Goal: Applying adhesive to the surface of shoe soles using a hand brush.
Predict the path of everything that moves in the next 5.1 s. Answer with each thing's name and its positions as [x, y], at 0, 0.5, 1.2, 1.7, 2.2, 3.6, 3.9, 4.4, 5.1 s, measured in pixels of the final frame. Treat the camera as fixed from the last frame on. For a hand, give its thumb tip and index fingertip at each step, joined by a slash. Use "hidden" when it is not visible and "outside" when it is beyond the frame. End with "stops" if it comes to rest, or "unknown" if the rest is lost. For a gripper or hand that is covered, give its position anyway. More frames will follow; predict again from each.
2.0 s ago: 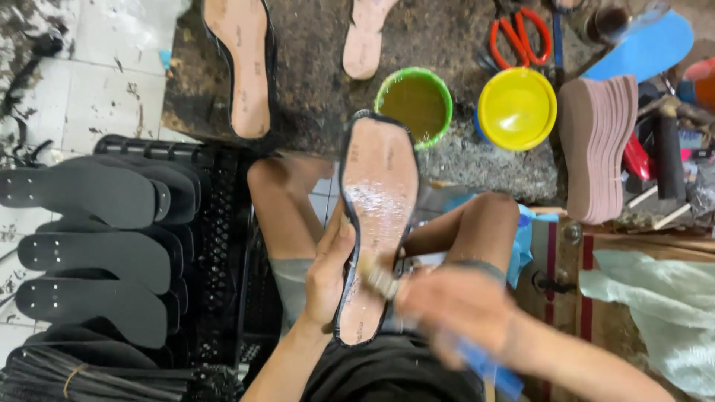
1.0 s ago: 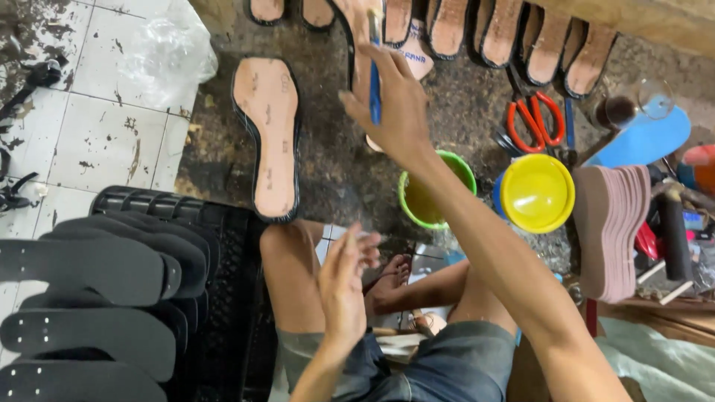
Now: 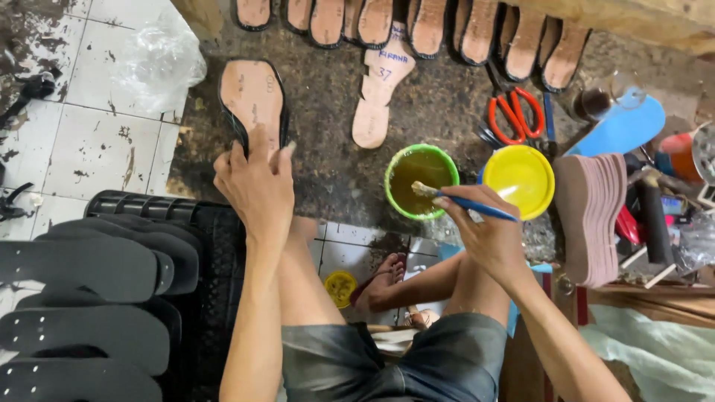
blue-handled glue brush: [467, 203] [521, 235] [540, 358] outside outside outside outside [484, 234] [521, 293]
tan sole with black edging: [256, 121] [347, 263] [406, 364] [412, 381] [404, 356] [411, 345] [406, 380] [361, 339] [359, 347]
left hand: [280, 140]/[257, 131] [384, 305]/[353, 253] [402, 399]/[416, 348] outside/[432, 375] [401, 392]/[424, 366] outside/[462, 389] outside/[427, 394] [353, 369]/[371, 330] [353, 368]/[374, 332]
right hand: [439, 197]/[439, 187] [500, 229]/[494, 224] [512, 355]/[508, 346] [514, 399]/[551, 401] outside outside outside [455, 239]/[457, 229] [505, 289]/[495, 289]

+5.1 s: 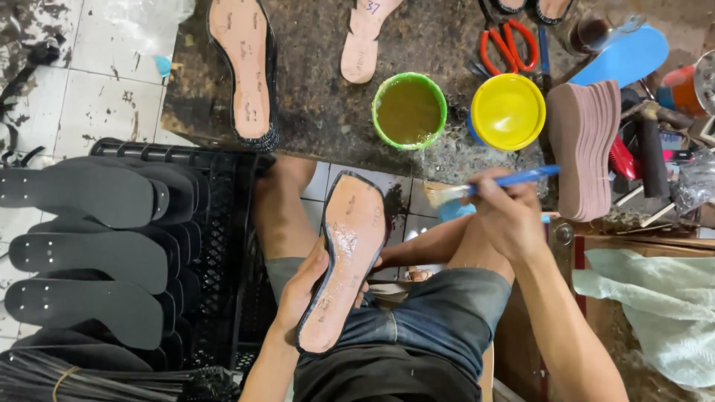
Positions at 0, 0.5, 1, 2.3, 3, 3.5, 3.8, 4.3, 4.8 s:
blue-handled glue brush: [494, 184] [485, 283] [450, 345] [425, 368] [437, 265] [354, 107] outside outside [387, 79]
tan sole with black edging: [344, 262] [357, 282] [365, 265] [362, 230] [335, 188] [324, 64] outside outside outside
tan sole with black edging: [246, 65] [246, 65] [246, 65] [246, 65] [246, 65] [246, 65] [246, 65] [246, 65] [235, 52]
left hand: [328, 254]/[352, 230] [337, 285]/[371, 259] [349, 262]/[376, 234] [342, 230]/[358, 191] [308, 178]/[326, 149] [287, 112]/[290, 87] [306, 125]/[314, 118] [314, 129]/[324, 123] [257, 55]/[216, 47]
right hand: [478, 182]/[469, 184] [448, 281]/[444, 273] [442, 340]/[413, 323] [410, 346]/[397, 338] [413, 262]/[396, 244] [312, 130]/[331, 61] outside outside [366, 69]/[360, 51]

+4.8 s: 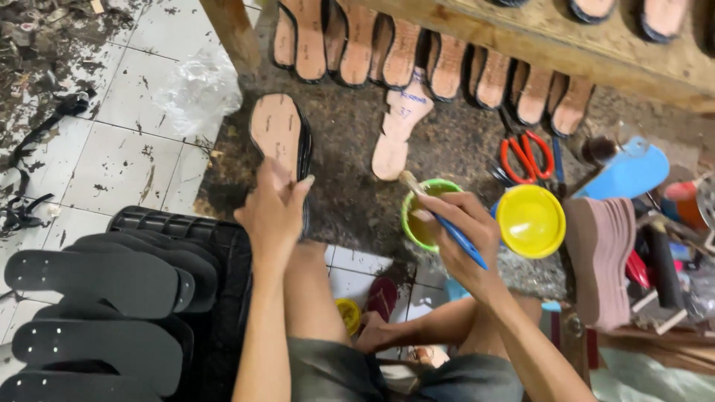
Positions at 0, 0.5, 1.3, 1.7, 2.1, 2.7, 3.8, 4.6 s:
blue-handled glue brush: [445, 223] [506, 256] [521, 276] [594, 365] outside outside outside [502, 255]
tan sole with black edging: [279, 151] [316, 162] [355, 247] [409, 352] [426, 395] [422, 392] [402, 336] [377, 329]
left hand: [312, 174]/[270, 159] [346, 192]/[294, 177] [403, 302]/[347, 241] [412, 373]/[435, 359] outside/[438, 387] outside/[440, 386] [404, 370]/[420, 327] [374, 342]/[394, 319]
right hand: [423, 209]/[420, 195] [483, 252]/[485, 247] [506, 271]/[501, 279] [582, 358]/[566, 354] outside outside outside [469, 253]/[471, 252]

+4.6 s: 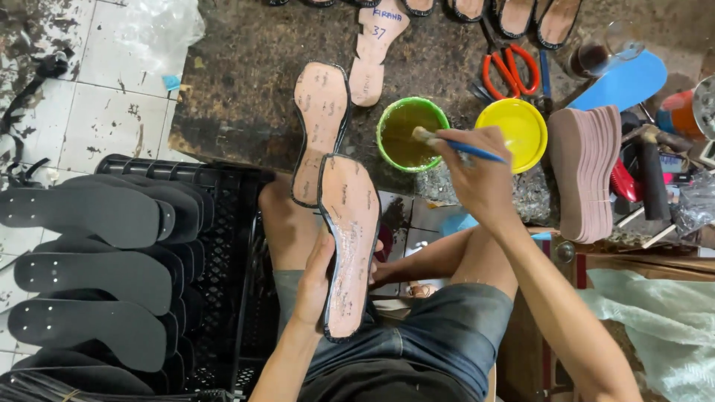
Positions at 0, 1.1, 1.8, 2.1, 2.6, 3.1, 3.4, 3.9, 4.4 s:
blue-handled glue brush: [458, 145] [505, 255] [430, 360] [452, 323] [416, 343] [497, 299] [477, 281] [436, 358] [446, 284]
tan sole with black edging: [350, 243] [373, 298] [371, 272] [367, 270] [364, 250] [389, 271] [389, 276] [363, 239] [359, 195]
left hand: [332, 236]/[355, 219] [348, 299]/[381, 273] [348, 274]/[372, 242] [345, 266]/[371, 235] [341, 235]/[381, 220] [364, 280]/[386, 247] [363, 284]/[379, 248] [342, 235]/[365, 203] [347, 209]/[351, 164]
right hand: [425, 146]/[429, 147] [466, 253]/[462, 246] [414, 350]/[402, 345] [440, 334]/[418, 309] [400, 366]/[394, 354] [457, 288]/[451, 276] [469, 300]/[441, 271] [404, 342]/[398, 327] [413, 311]/[428, 254]

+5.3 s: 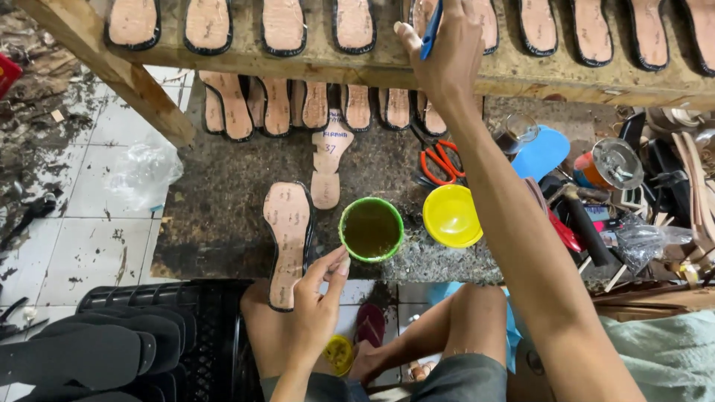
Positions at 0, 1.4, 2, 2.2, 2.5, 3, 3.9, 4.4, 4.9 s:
blue-handled glue brush: [432, 25] [431, 276] outside [490, 380] [462, 401] outside [404, 248] [451, 251] [463, 331]
tan sole with black edging: [288, 243] [344, 384] outside outside outside [352, 387] [318, 365] [327, 381] outside
left hand: [345, 266]/[347, 246] [333, 360]/[362, 344] outside/[381, 369] outside/[390, 372] outside/[391, 372] [332, 367]/[372, 342] [306, 337]/[331, 315] [321, 358]/[331, 326] [335, 401]/[362, 364]
right hand: [399, 22]/outside [422, 276]/[425, 290] outside [446, 378]/[447, 369] outside/[423, 396] outside [383, 256]/[386, 249] [429, 247]/[427, 249] [430, 340]/[428, 333]

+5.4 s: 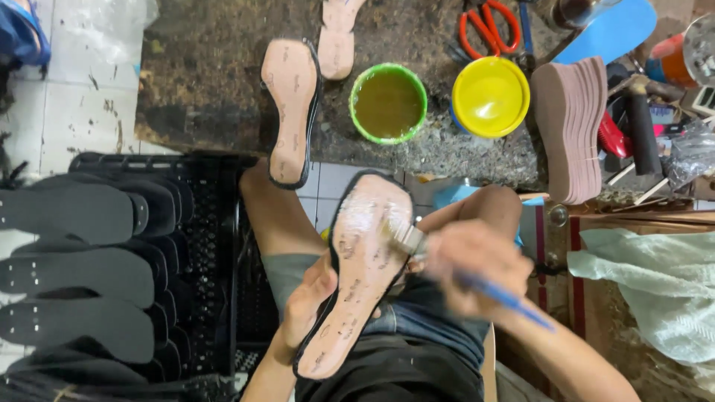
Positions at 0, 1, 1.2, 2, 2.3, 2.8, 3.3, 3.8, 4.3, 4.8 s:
blue-handled glue brush: [469, 278] [408, 352] [401, 362] [407, 368] [463, 297] [419, 339] [427, 239] outside [513, 46] [435, 122]
tan sole with black edging: [357, 274] [345, 237] [342, 231] [347, 225] [368, 257] [349, 226] [347, 156] outside hidden hidden
left hand: [333, 268]/[363, 236] [317, 211]/[374, 200] [313, 214]/[366, 194] [325, 227]/[351, 187] [346, 260]/[372, 223] [321, 217]/[341, 177] [344, 177]/[326, 124] [386, 159]/[397, 131] [384, 155]/[385, 131] [318, 136]/[281, 108]
right hand: [426, 271]/[423, 264] [389, 338]/[386, 334] [397, 358]/[386, 341] [401, 363]/[374, 337] [433, 273]/[423, 261] [392, 335]/[374, 319] [387, 283]/[415, 205] outside unknown

